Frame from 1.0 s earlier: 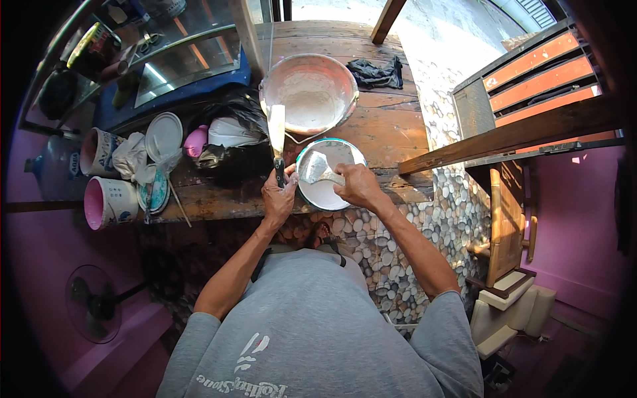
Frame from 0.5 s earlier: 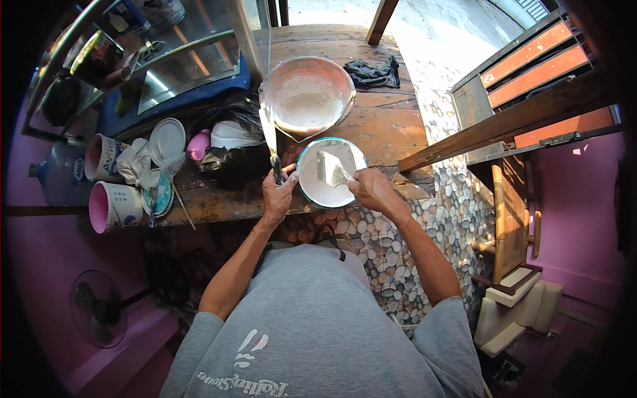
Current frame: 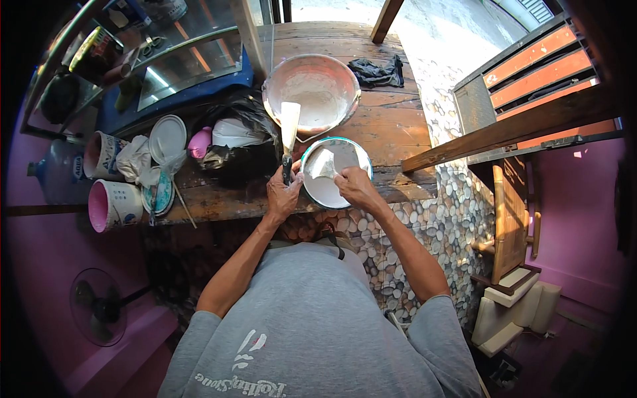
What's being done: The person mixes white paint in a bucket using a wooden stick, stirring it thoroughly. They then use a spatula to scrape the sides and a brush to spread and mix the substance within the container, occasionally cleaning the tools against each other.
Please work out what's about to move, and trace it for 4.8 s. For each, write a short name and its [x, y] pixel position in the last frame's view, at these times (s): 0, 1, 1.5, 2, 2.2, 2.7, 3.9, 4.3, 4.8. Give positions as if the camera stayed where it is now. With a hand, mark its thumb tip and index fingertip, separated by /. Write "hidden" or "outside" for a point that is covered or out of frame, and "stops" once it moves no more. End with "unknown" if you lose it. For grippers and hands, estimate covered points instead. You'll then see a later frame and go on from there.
wide paintbrush with pale handle: [327, 167] [347, 171] [358, 177] [357, 185] [371, 176] [375, 165] [235, 125] [233, 131] [234, 134]
metal spatula with black handle: [289, 139] [289, 146] [326, 181] [314, 181] [310, 179] [272, 184] [210, 200] [201, 188] [278, 147]
left hand: [301, 174]/[293, 181] [299, 179]/[293, 181] [321, 211]/[316, 227] [314, 208]/[309, 222] [310, 211]/[303, 222] [275, 215]/[273, 222] [218, 226]/[221, 236] [201, 220]/[213, 222] [281, 207]/[263, 171]
right hand: [337, 175]/[344, 184] [363, 190]/[366, 198] [366, 197]/[369, 195] [370, 209]/[372, 208] [381, 205]/[382, 202] [383, 193]/[389, 184] [247, 145]/[255, 136] [233, 158]/[244, 146] [281, 181]/[269, 186]

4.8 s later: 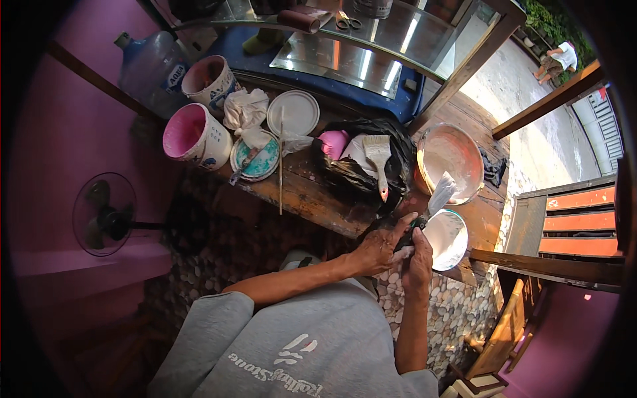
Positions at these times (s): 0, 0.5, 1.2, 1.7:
metal spatula with black handle: [433, 204] [498, 257] [461, 250] [459, 245]
left hand: [409, 251]/[411, 215] [262, 111]/[248, 103] [230, 100]/[217, 108] [229, 100]/[217, 106]
right hand: [420, 231]/[405, 228] [489, 273]/[479, 275] [453, 272]/[460, 273] [453, 269]/[461, 266]

